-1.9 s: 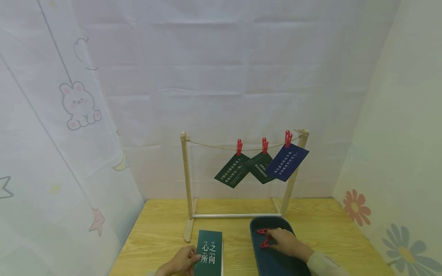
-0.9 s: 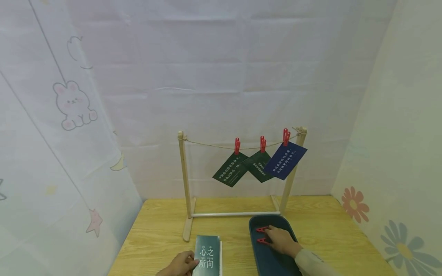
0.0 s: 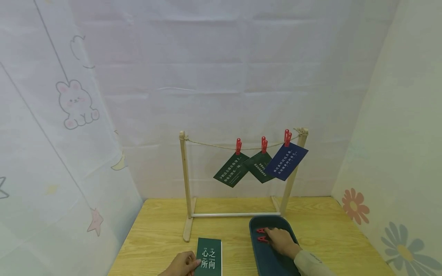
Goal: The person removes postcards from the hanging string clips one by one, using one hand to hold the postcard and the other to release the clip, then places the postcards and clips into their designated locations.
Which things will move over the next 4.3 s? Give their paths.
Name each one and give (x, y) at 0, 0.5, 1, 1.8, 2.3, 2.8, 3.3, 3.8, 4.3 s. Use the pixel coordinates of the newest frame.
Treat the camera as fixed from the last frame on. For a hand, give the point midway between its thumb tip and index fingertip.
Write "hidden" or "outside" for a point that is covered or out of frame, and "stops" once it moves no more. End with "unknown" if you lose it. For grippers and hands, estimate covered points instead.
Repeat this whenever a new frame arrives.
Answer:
left hand: (203, 266) (203, 266) (203, 267) (203, 263) (205, 255) (208, 242) (215, 228) (214, 200) (218, 186)
right hand: (273, 240) (273, 241) (273, 241) (274, 228) (272, 226) (267, 220) (265, 201) (258, 184) (247, 156)

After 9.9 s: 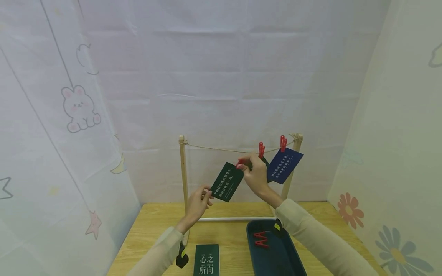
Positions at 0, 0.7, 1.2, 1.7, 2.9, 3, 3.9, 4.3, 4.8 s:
green postcard with long text lines: (227, 182) (225, 191) (222, 197) (219, 202) (209, 215) (208, 218) (204, 235) (203, 244) (205, 257)
red plastic clip: (240, 166) (244, 179) (245, 186) (249, 193) (257, 212) (257, 215) (262, 238) (263, 247) (265, 253)
left hand: (216, 191) (215, 201) (211, 209) (208, 214) (200, 228) (200, 231) (194, 248) (193, 257) (194, 270)
right hand: (243, 162) (246, 180) (246, 190) (250, 196) (262, 214) (264, 216) (270, 241) (272, 250) (275, 256)

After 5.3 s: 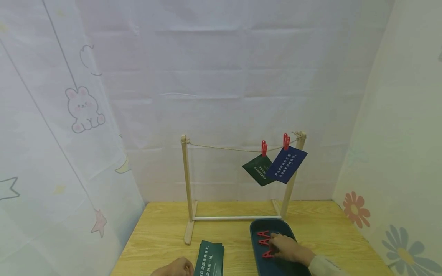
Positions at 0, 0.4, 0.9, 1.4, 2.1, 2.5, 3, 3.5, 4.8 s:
left hand: outside outside outside outside outside (206, 265) (209, 254) (220, 239) (230, 222)
right hand: (278, 257) (276, 254) (275, 253) (275, 253) (274, 252) (275, 244) (275, 217) (272, 184) (262, 144)

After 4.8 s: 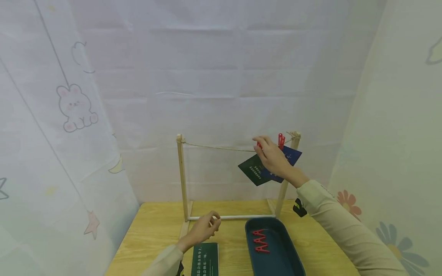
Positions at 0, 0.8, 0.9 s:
left hand: (226, 221) (234, 212) (234, 211)

